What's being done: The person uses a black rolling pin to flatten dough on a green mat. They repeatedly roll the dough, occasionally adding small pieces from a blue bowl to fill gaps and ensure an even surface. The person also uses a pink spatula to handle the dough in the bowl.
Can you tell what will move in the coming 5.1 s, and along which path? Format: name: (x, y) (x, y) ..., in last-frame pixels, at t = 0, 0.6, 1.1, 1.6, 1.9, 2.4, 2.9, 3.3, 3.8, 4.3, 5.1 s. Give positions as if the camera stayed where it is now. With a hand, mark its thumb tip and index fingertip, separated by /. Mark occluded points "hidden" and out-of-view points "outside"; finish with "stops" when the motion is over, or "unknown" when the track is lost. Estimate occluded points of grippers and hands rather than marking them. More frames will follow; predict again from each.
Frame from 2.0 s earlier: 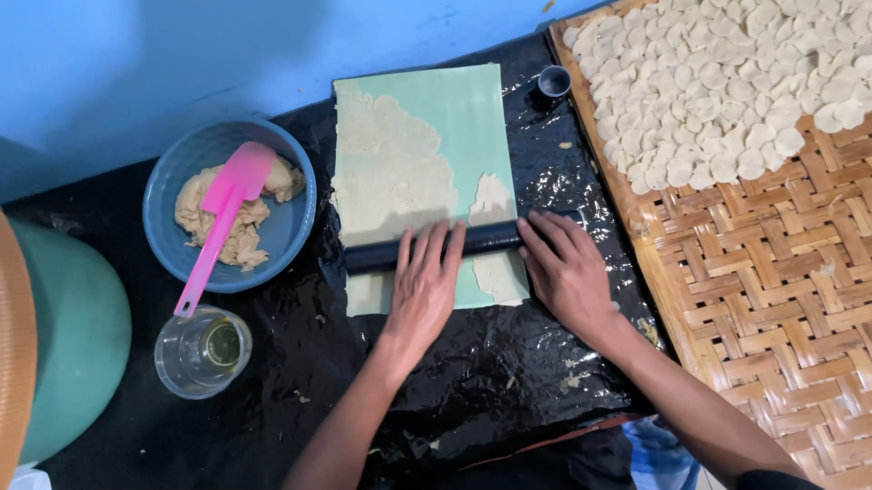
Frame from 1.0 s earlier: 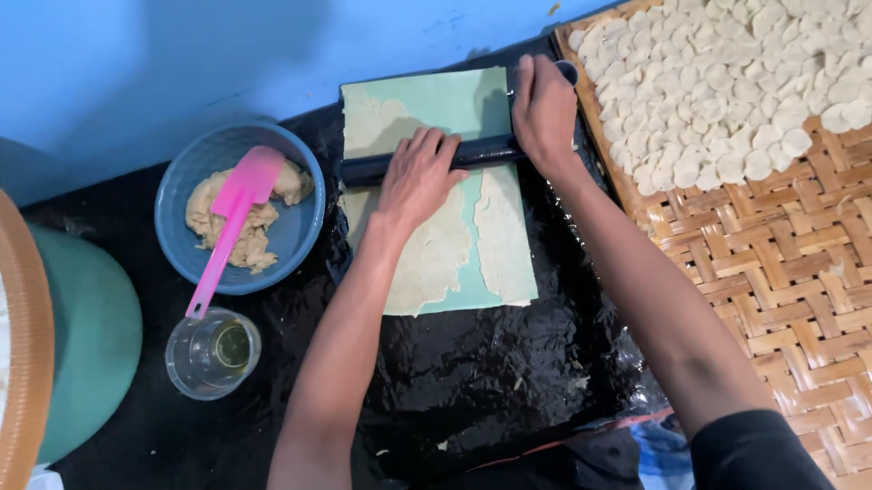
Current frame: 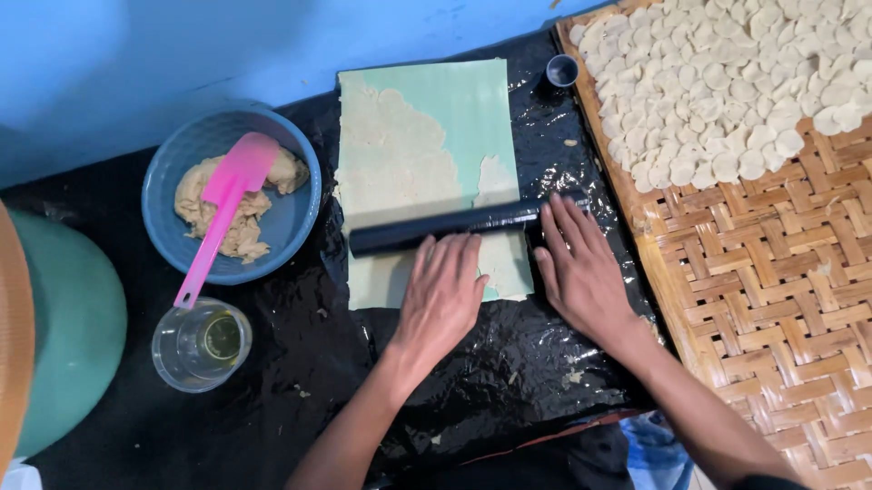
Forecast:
black rolling pin: (467, 223) (474, 259) (470, 257) (471, 258) (472, 260) (471, 239) (474, 220) (466, 177) (470, 212) (483, 266) (479, 221)
left hand: (480, 275)/(465, 230) (463, 275)/(464, 267) (468, 279)/(464, 267) (468, 279)/(468, 240) (469, 279)/(470, 241) (476, 260)/(472, 221) (490, 208)/(456, 164) (463, 110)/(424, 74) (477, 231)/(467, 190) (505, 323)/(478, 266) (230, 222)/(211, 195)
right hand: (540, 250)/(548, 206) (499, 172)/(490, 161) (518, 209)/(513, 202) (530, 228)/(519, 218) (527, 227)/(520, 217) (548, 200)/(553, 198) (527, 183)/(536, 140) (531, 78)/(540, 89) (539, 141)/(550, 157) (544, 281)/(567, 227) (491, 226)/(502, 191)

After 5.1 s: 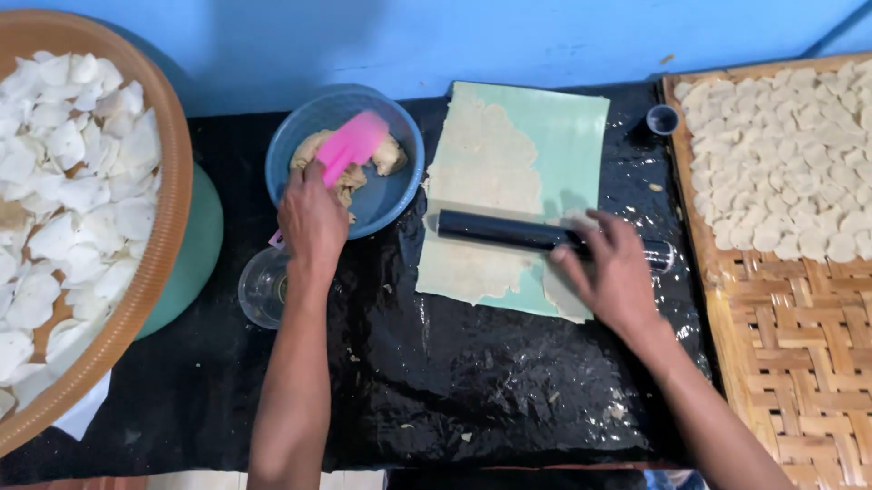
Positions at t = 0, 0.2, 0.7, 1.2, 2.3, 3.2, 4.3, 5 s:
black rolling pin: (555, 240) (559, 232) (561, 223) (561, 223) (559, 223) (562, 203) (558, 202) (535, 251)
pink spatula: (331, 170) (343, 171) (335, 198) (339, 184) (335, 178) (407, 238) (302, 196) (302, 196)
small lump of dough: hidden hidden hidden hidden (388, 114) (564, 235) (550, 259) (550, 259)
left hand: (328, 188)/(319, 160) (336, 183)/(322, 168) (333, 199)/(331, 199) (349, 176)/(342, 187) (347, 157)/(319, 195) (406, 247)/(399, 252) (516, 205)/(534, 181) (507, 264)/(512, 218)
right hand: (565, 248)/(582, 218) (558, 237)/(576, 196) (563, 217)/(574, 184) (562, 220)/(574, 187) (560, 218)/(575, 187) (553, 236)/(561, 225) (609, 223)/(626, 192) (588, 263)/(605, 219)

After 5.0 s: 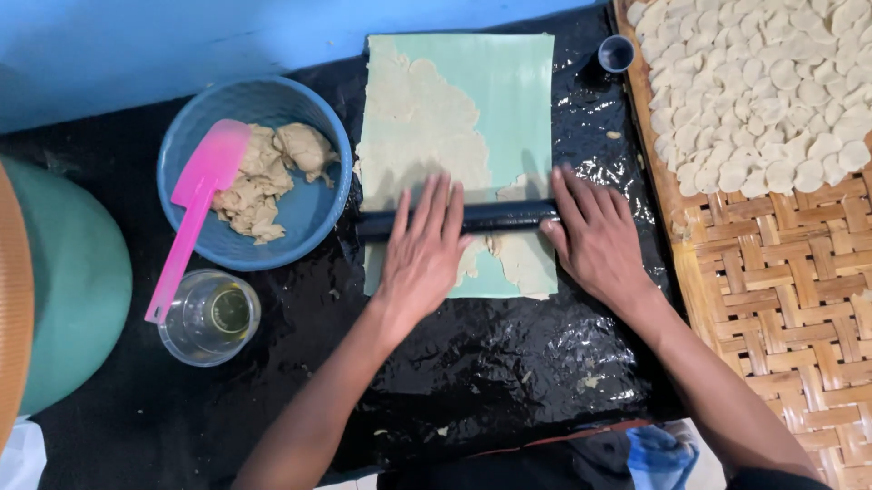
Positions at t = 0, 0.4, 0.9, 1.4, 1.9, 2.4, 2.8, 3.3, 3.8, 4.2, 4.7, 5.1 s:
black rolling pin: (486, 218) (479, 179) (478, 233) (480, 223) (481, 178) (487, 197) (482, 212) (484, 245) (483, 223) (477, 231) (482, 276) (484, 291)
left hand: (459, 237)/(456, 185) (484, 173)/(458, 127) (481, 260)/(471, 217) (487, 211)/(461, 167) (472, 108)/(436, 71) (475, 224)/(470, 179) (491, 205)/(465, 158) (457, 277)/(465, 226) (462, 244)/(462, 204) (475, 216)/(452, 171) (469, 311)/(457, 260) (468, 331)/(454, 284)
right hand: (543, 223)/(556, 172) (548, 136)/(567, 111) (548, 211)/(559, 178) (547, 166)/(562, 126) (566, 55)/(570, 59) (564, 117)/(565, 138) (533, 179)/(563, 132) (545, 266)/(570, 217) (549, 192)/(559, 165) (538, 207)/(557, 161) (540, 299)/(564, 251) (553, 340)/(562, 296)

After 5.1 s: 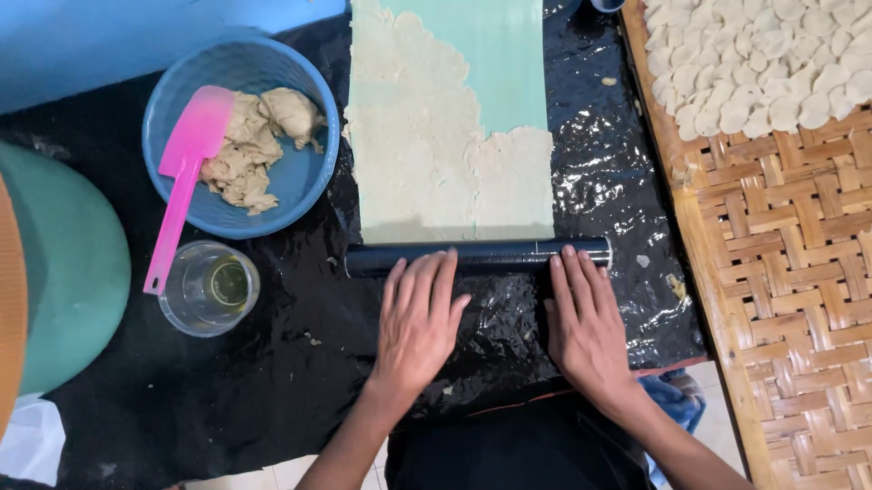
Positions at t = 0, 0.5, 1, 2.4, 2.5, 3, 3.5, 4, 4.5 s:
black rolling pin: (478, 256) (473, 280) (481, 227) (492, 312) (493, 313) (492, 309) (493, 298) (467, 221) (468, 207)
left hand: (464, 297)/(447, 251) (460, 301)/(455, 258) (491, 245)/(453, 180) (465, 321)/(467, 308) (466, 321)/(467, 306) (472, 326)/(463, 305) (470, 319)/(464, 287) (455, 248)/(449, 203) (462, 172)/(433, 122)
right hand: (550, 301)/(558, 256) (556, 270)/(573, 247) (547, 198)/(564, 147) (536, 315)/(518, 280) (516, 316)/(498, 285) (489, 212)/(479, 196) (506, 238)/(478, 209) (511, 230)/(524, 188) (507, 161)/(523, 111)

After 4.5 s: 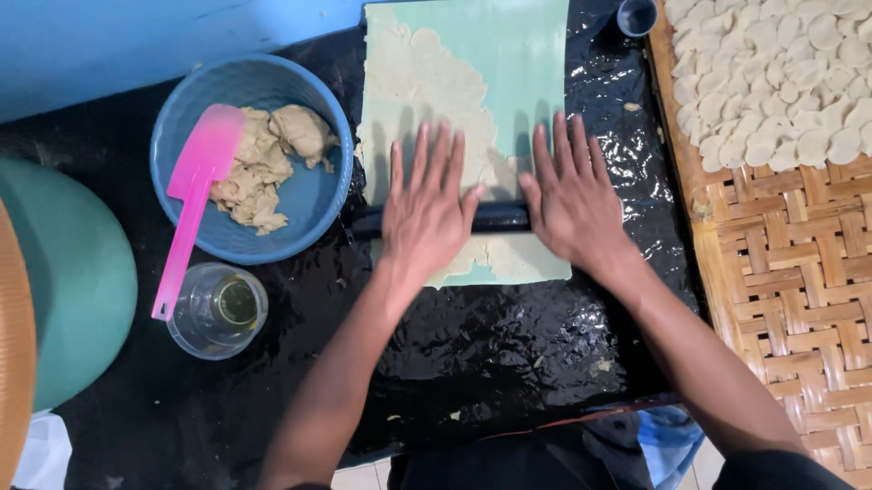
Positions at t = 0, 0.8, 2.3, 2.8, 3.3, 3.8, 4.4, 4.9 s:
black rolling pin: (482, 218) (487, 213) (495, 177) (493, 208) (494, 254) (493, 234) (494, 271) (495, 325)
left hand: (478, 182)/(451, 130) (478, 221)/(455, 166) (457, 196)/(462, 155) (478, 227)/(451, 164) (466, 308)/(452, 258) (466, 255)/(447, 220) (474, 294)/(450, 235) (458, 356)/(434, 322)
right hand: (525, 173)/(544, 123) (523, 224)/(542, 170) (557, 136)/(566, 117) (542, 209)/(574, 156) (543, 310)/(560, 262) (552, 193)/(562, 174) (540, 265)/(569, 213) (543, 358)/(554, 317)

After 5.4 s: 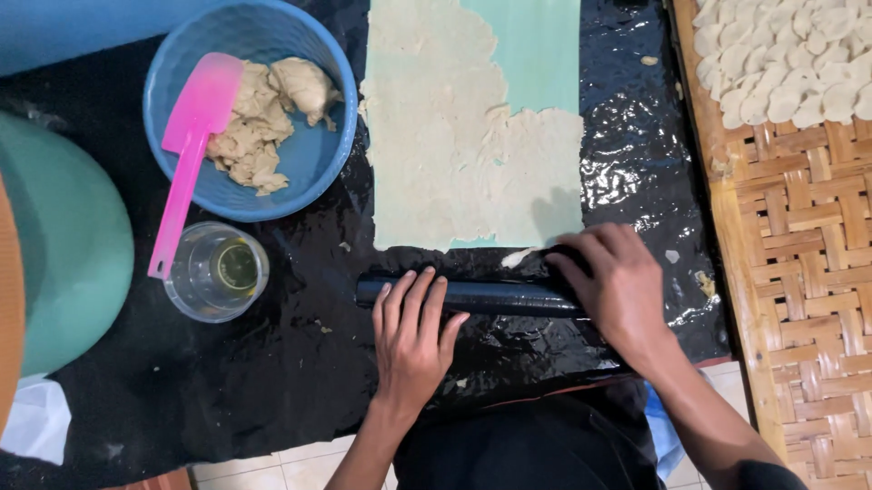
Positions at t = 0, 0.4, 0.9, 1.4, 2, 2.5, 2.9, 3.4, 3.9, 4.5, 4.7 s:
black rolling pin: (493, 297) (494, 299) (501, 305) (501, 317) (501, 314) (508, 316) (492, 280) (486, 223) (493, 242) (500, 288) (503, 281)
thin scrap of dough: (516, 257) (516, 257) (516, 257) (501, 274) (479, 247) (481, 239) (481, 239) hidden hidden hidden hidden
left hand: (464, 313)/(441, 281) (466, 313)/(444, 279) (466, 318)/(445, 284) (468, 331)/(453, 297) (470, 329)/(453, 293) (474, 330)/(467, 291) (473, 303)/(457, 259) (466, 235)/(431, 178) (469, 268)/(435, 216) (468, 314)/(448, 285) (429, 295)/(398, 266)
right hand: (557, 255)/(569, 238) (565, 258)/(564, 246) (568, 278)/(567, 262) (507, 279)/(507, 268) (495, 247)/(499, 237) (507, 263)/(520, 245) (547, 237)/(566, 222) (534, 180)/(544, 149) (550, 219)/(567, 162) (549, 282)/(554, 253) (522, 273)/(523, 246)

